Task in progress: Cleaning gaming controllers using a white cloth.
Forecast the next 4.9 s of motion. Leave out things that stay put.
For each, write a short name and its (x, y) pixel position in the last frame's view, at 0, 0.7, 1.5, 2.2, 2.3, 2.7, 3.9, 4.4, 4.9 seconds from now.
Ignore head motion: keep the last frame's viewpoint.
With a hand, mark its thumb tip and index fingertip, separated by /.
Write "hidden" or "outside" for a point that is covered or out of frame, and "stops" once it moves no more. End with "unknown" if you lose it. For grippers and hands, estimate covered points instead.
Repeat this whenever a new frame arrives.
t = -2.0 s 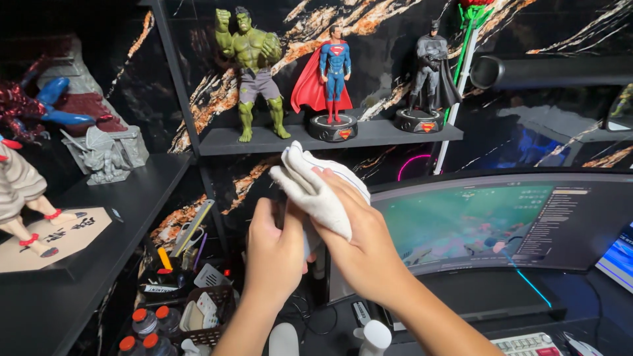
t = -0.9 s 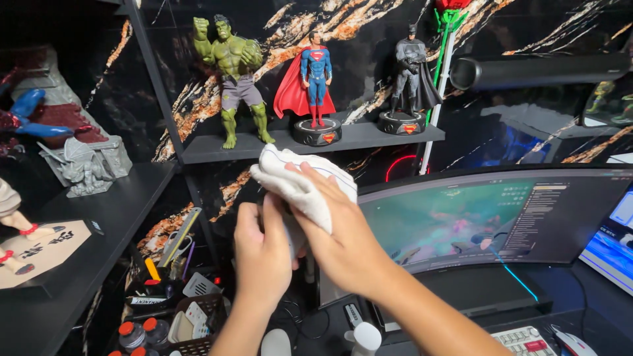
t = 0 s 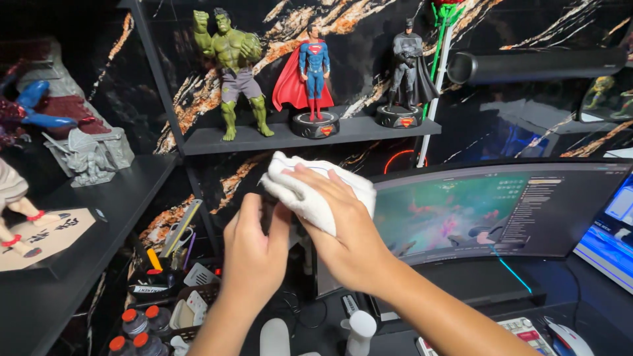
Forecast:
white cloth: (316, 190) (381, 236) (353, 241) (322, 268) (326, 259) (346, 275) (312, 239) (328, 230) (344, 252)
grey and black controller with cyan accents: (293, 220) (290, 243) (297, 269) (274, 276) (278, 272) (286, 262) (289, 278) (295, 270) (301, 252)
left hand: (287, 203)/(275, 211) (287, 270)/(260, 246) (285, 315)/(264, 268) (281, 301)/(255, 263) (285, 302)/(258, 263) (284, 301)/(258, 261) (302, 298)/(271, 268) (305, 294)/(276, 263) (307, 279)/(279, 254)
right hand: (304, 214)/(285, 175) (409, 188)/(385, 183) (367, 242)/(346, 207) (332, 292)/(315, 249) (331, 292)/(309, 249) (353, 248)/(341, 212) (322, 272)/(318, 256) (332, 260)/(333, 247) (353, 238)/(355, 229)

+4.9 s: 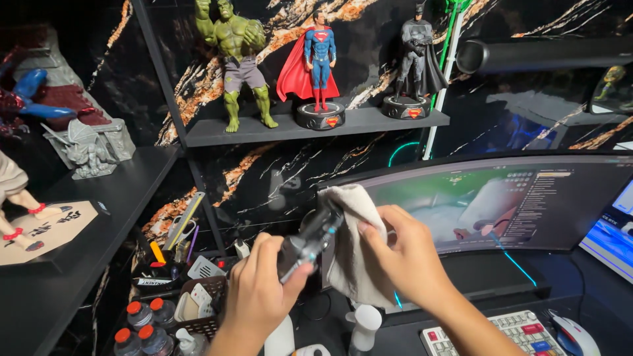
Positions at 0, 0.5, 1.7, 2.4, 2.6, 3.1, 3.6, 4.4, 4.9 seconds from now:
white cloth: (354, 242) (347, 213) (349, 243) (330, 230) (326, 236) (303, 217) (323, 244) (336, 226) (326, 221)
grey and black controller with cyan accents: (311, 242) (317, 244) (321, 236) (298, 234) (293, 236) (287, 258) (292, 253) (288, 238) (278, 227)
left hand: (317, 270)/(288, 245) (306, 235)/(301, 238) (321, 242)/(306, 242) (297, 228)/(286, 236) (283, 228)/(277, 242) (273, 233)/(275, 245) (270, 232)/(281, 250) (233, 230)/(269, 246) (231, 220)/(264, 233)
right hand: (363, 229)/(364, 220) (354, 237)/(352, 219) (347, 222)/(345, 210) (328, 223)/(331, 214) (324, 217)/(322, 207) (298, 236)/(295, 219) (309, 227)/(313, 217) (335, 223)/(334, 211) (321, 236)/(318, 218)

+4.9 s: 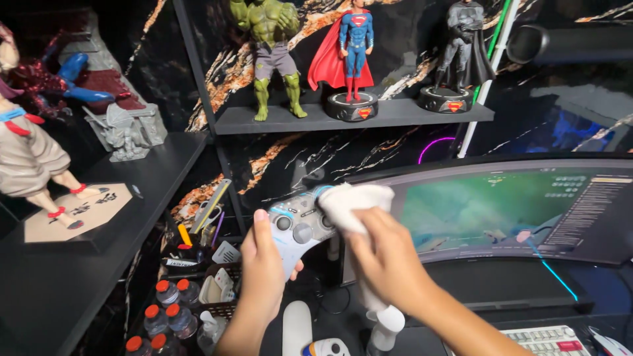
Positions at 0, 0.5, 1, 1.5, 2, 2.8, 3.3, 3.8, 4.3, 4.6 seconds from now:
white cloth: (358, 220) (386, 208) (520, 165) outside outside outside outside outside outside outside
grey and black controller with cyan accents: (307, 222) (335, 218) (455, 161) (614, 121) (609, 113) (615, 118) (619, 120) (626, 126) outside outside
left hand: (260, 212)/(292, 227) (290, 209)/(320, 222) (407, 148)/(432, 171) (571, 107)/(584, 128) (582, 100)/(581, 121) (584, 106)/(586, 127) (584, 111)/(596, 127) (593, 113)/(598, 132) (604, 113)/(609, 134) (612, 112)/(613, 135)
right hand: (353, 235)/(350, 216) (379, 223)/(378, 206) (520, 159)/(517, 142) outside outside outside outside outside outside outside

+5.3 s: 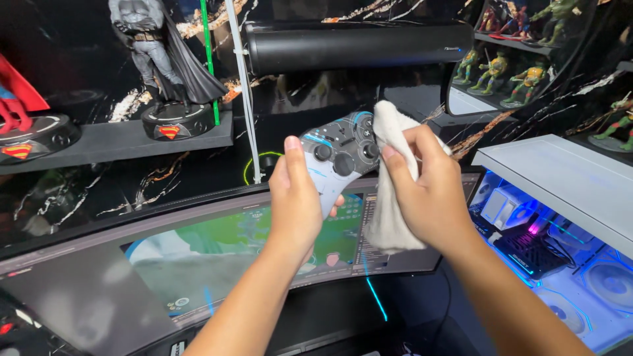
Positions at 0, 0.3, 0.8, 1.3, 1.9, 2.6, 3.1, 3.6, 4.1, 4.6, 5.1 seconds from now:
white cloth: (394, 180) (387, 180) (380, 187) (387, 193) (382, 190) (344, 203) (184, 240) outside outside outside outside
grey and black controller with cyan accents: (340, 153) (339, 155) (333, 159) (335, 160) (329, 174) (253, 183) outside outside outside outside outside
left hand: (292, 139)/(323, 162) (290, 143)/(320, 167) (281, 140)/(309, 166) (282, 142)/(306, 167) (272, 148)/(301, 176) (212, 159)/(256, 180) outside/(44, 234) outside outside outside outside
right hand: (386, 150)/(393, 148) (387, 149)/(396, 147) (382, 148)/(389, 145) (390, 155)/(397, 155) (387, 141)/(392, 140) (330, 157)/(341, 151) (174, 185)/(190, 181) outside outside outside outside

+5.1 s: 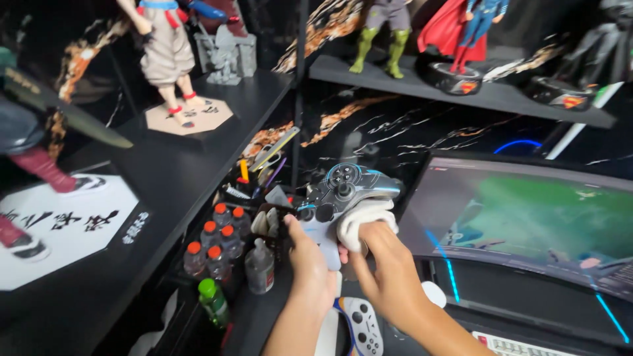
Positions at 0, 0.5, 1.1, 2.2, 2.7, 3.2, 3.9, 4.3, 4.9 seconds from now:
white cloth: (366, 225) (332, 236) (335, 255) (387, 328) (380, 328) (376, 323) (391, 313) (402, 319) (470, 297)
grey and black controller with cyan accents: (336, 201) (303, 210) (310, 223) (293, 328) (270, 329) (265, 331) (254, 334) stops
left hand: (288, 218)/(333, 225) (255, 225)/(298, 230) (270, 230)/(302, 235) (261, 308)/(280, 333) (244, 305)/(244, 321) (251, 319)/(242, 319) (336, 309)/(321, 281) (388, 297)/(388, 282) (376, 336)/(372, 295)
right hand: (353, 250)/(351, 237) (337, 230)/(342, 220) (340, 243)/(344, 238) (392, 299)/(392, 292) (385, 302)/(382, 295) (382, 298)/(378, 290) (395, 288)/(389, 281) (417, 288)/(408, 278) (473, 290)/(469, 277)

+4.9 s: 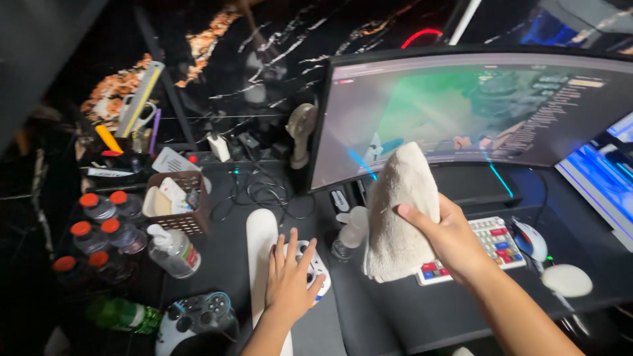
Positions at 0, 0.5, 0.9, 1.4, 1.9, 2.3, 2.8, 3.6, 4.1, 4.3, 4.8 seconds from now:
white cloth: (401, 216) (415, 222) (465, 212) (577, 235) (608, 189) (516, 174) (438, 183) (453, 238) (470, 218) (496, 197) (523, 205)
white controller with blue and orange grips: (310, 269) (310, 269) (310, 269) (310, 269) (310, 269) (310, 269) (310, 269) (310, 272) (389, 178) (444, 144) (470, 148)
left hand: (322, 274)/(309, 237) (320, 291)/(314, 258) (408, 280)/(402, 269) (439, 279)/(423, 259) (529, 233)/(522, 209) (452, 218)/(446, 220) (306, 242)/(290, 235) (316, 254)/(314, 255) (367, 151)/(392, 151) (424, 108)/(452, 115) (446, 121)/(485, 112)
right hand: (402, 209)/(397, 194) (417, 216)/(412, 201) (471, 209)/(463, 198) (583, 229)/(576, 219) (608, 189)/(603, 180) (518, 171)/(510, 169) (439, 186)/(434, 171) (461, 238)/(459, 223) (480, 220)/(473, 196) (511, 201)/(508, 174) (525, 205)/(532, 166)

